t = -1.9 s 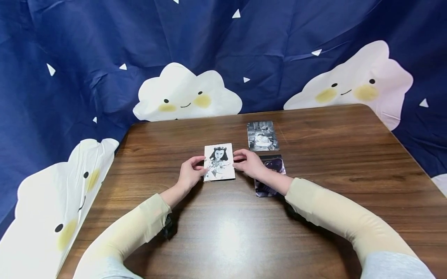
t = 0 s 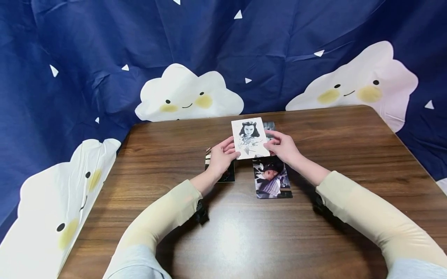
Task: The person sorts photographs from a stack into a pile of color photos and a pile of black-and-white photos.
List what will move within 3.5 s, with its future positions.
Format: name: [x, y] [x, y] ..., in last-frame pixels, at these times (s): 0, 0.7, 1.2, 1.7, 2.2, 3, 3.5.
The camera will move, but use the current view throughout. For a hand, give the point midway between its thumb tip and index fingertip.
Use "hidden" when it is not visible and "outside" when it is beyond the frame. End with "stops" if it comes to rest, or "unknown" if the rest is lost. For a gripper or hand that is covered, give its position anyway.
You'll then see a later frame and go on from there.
black-and-white portrait photo of a woman on white background: [250, 138] [264, 132] [265, 134] stops
left hand: [243, 145] [257, 139] [259, 142] [258, 143] [259, 145] [239, 148] [212, 162]
right hand: [270, 138] [282, 132] [282, 136] [281, 138] [282, 139] [274, 145] [248, 162]

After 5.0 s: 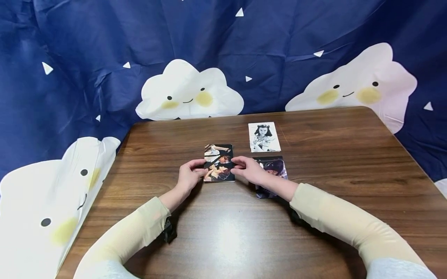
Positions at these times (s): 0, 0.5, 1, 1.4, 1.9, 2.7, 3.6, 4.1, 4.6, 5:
color photo of a couple on dark background: [219, 163] [219, 160] [219, 158] [220, 159] [228, 156] [259, 159] [273, 172] stops
left hand: [212, 166] [211, 167] [211, 166] [211, 164] [220, 161] [248, 163] [262, 175] [262, 176] [261, 177] [255, 176]
right hand: [237, 165] [238, 162] [238, 160] [239, 159] [248, 155] [278, 157] [292, 170] [290, 171] [290, 171] [284, 164]

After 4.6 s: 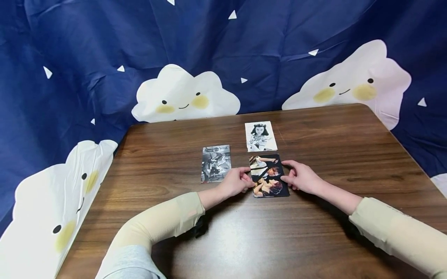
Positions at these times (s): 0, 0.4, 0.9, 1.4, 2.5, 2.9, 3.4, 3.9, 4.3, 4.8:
gray black-and-white scene photo: [217, 164] [217, 164] [217, 164] [217, 163] [217, 157] [218, 154] [229, 146] [246, 138] [256, 134] [260, 133]
left hand: [258, 176] [252, 175] [211, 165] [211, 165] [209, 164] [210, 162] [221, 153] [239, 146] [249, 142] [253, 141]
right hand: [286, 170] [280, 163] [250, 159] [236, 162] [235, 158] [236, 155] [249, 147] [266, 140] [274, 134] [278, 133]

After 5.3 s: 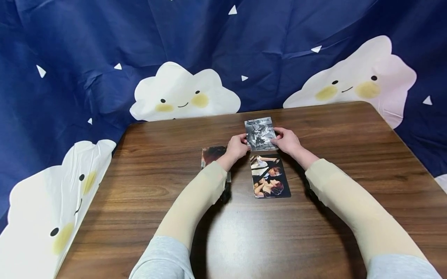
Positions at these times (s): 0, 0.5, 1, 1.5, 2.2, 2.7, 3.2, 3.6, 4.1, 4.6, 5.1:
color close-up photo of a face: [213, 160] [213, 160] [213, 160] [213, 160] [215, 165] [215, 164] [214, 162] [217, 158] [228, 152] [246, 150] [268, 165]
left hand: [253, 140] [253, 141] [250, 140] [212, 153] [207, 168] [208, 166] [208, 168] [208, 163] [219, 158] [236, 155] [256, 169]
right hand: [277, 134] [278, 135] [275, 133] [254, 150] [234, 166] [232, 167] [235, 163] [237, 158] [246, 151] [266, 148] [286, 162]

